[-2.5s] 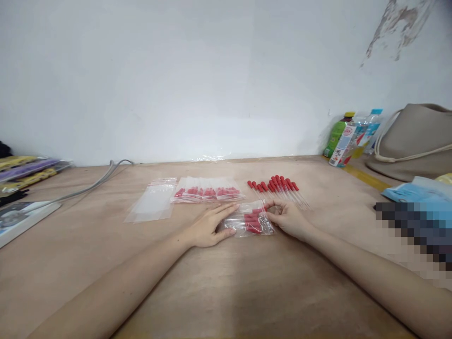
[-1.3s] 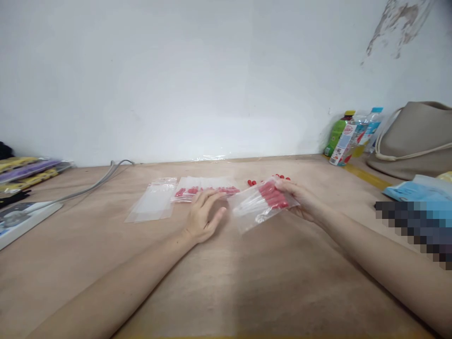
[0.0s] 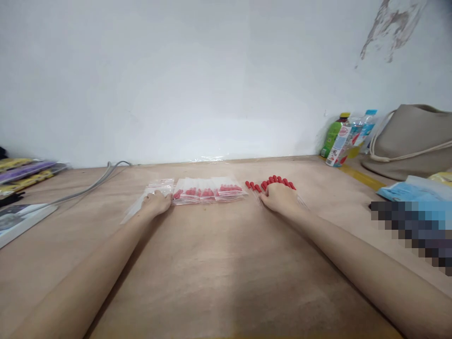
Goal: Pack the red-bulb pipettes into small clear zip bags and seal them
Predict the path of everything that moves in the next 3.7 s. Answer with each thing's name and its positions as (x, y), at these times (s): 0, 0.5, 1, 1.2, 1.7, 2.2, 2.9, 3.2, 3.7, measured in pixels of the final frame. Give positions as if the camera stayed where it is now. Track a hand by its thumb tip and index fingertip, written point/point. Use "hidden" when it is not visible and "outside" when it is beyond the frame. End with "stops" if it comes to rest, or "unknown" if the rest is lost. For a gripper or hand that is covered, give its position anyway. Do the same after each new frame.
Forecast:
small clear zip bag: (155, 195) (161, 188) (229, 219) (233, 223) (226, 223) (232, 220) (241, 219) stops
red-bulb pipette: hidden (261, 178) (273, 195) (273, 197) (264, 203) (256, 211) (258, 215) (254, 212) (242, 224)
left hand: (169, 193)/(162, 193) (175, 185)/(174, 185) (238, 237)/(243, 219) (242, 246)/(249, 225) (238, 233)/(243, 210) (239, 234)/(242, 211) (234, 231)/(239, 213) stops
right hand: (262, 192)/(266, 196) (264, 183)/(264, 187) (266, 196)/(282, 177) (268, 194)/(282, 179) (271, 194)/(272, 191) (262, 208)/(265, 206) (265, 212)/(269, 210) (258, 210)/(263, 208) (256, 211)/(259, 222)

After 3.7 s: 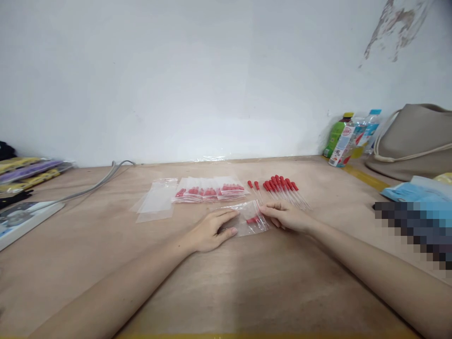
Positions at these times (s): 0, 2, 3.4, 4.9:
red-bulb pipette: (259, 192) (281, 196) (248, 219) (244, 222)
red-bulb pipette: (254, 190) (254, 190) (254, 190) (273, 200)
left hand: (237, 231)/(243, 213) (233, 233)/(244, 224) (233, 234)/(240, 210) (234, 230)/(229, 226)
right hand: (258, 211)/(261, 221) (279, 190)/(292, 175) (262, 218)/(261, 221) (272, 195)/(282, 190)

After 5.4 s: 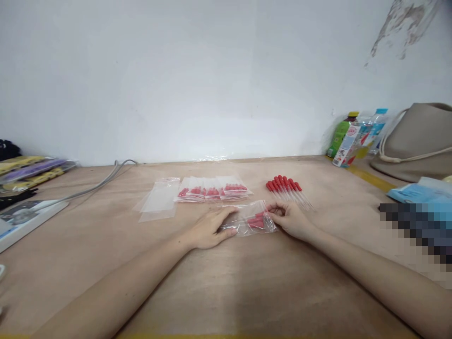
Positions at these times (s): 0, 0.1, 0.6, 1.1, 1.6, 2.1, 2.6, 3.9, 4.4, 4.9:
red-bulb pipette: hidden hidden hidden (276, 191) (287, 180) (279, 197) (266, 208) (246, 219) stops
red-bulb pipette: hidden hidden (274, 192) (268, 191) (258, 194) (258, 194) (258, 194) hidden (281, 187) (264, 207)
right hand: (263, 213)/(264, 212) (261, 215)/(260, 215) (278, 191)/(281, 194) (268, 192)/(272, 198) (276, 190)/(287, 176) (273, 192)/(286, 183) (276, 194)/(275, 194) (261, 195)/(263, 187) (283, 179)/(292, 166) (273, 198)/(277, 197)

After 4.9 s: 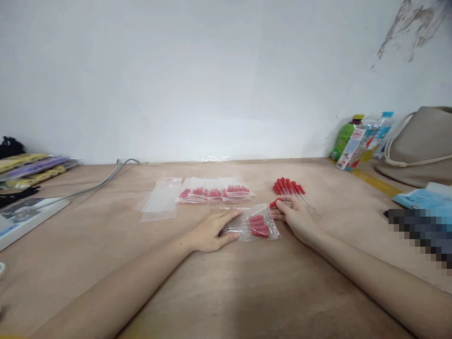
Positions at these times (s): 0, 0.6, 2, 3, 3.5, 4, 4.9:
small clear zip bag: (251, 223) (252, 222) (271, 185) (247, 185) stops
small clear zip bag: (162, 199) (162, 199) (162, 199) (162, 195) hidden hidden (247, 225)
red-bulb pipette: (266, 209) (251, 216) hidden hidden hidden hidden hidden
left hand: (238, 236)/(244, 212) (238, 234)/(244, 212) (237, 231)/(244, 213) (179, 184)/(176, 181) unknown
right hand: (275, 201)/(280, 199) (262, 209)/(262, 210) (288, 178)/(283, 177) (279, 193)/(285, 194) (280, 193)/(285, 198) (283, 189)/(285, 200) (291, 188)/(286, 194)

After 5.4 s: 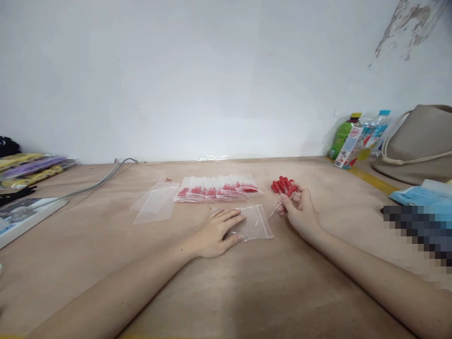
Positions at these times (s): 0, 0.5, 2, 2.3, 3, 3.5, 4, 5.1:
red-bulb pipette: (282, 201) (262, 213) (251, 231) stops
red-bulb pipette: hidden hidden (295, 191) (291, 191) (287, 200) (268, 211) (249, 225) (246, 226)
right hand: (281, 194)/(290, 185) (274, 207)/(275, 207) (284, 192)/(290, 195) (278, 192)/(285, 202) (279, 194)/(293, 183) (271, 209)/(275, 205) (265, 215)/(262, 218) (286, 192)/(305, 174)

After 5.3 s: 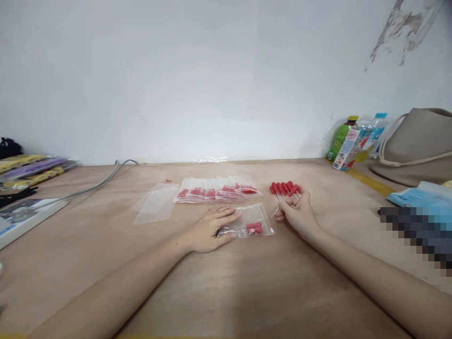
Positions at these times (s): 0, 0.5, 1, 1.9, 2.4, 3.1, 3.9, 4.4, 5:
red-bulb pipette: (283, 205) (262, 209) (262, 213) (245, 223) (245, 223) (245, 223) (245, 223) hidden hidden
red-bulb pipette: hidden hidden hidden hidden (291, 194) (287, 184) (265, 208) (246, 220) (243, 221)
right hand: (277, 203)/(297, 185) (274, 206)/(270, 202) (271, 211)/(268, 209) (278, 198)/(278, 197) (285, 197)/(290, 208) (282, 190)/(290, 179) (273, 196)/(275, 195) (257, 218)/(260, 219) (277, 196)/(283, 202)

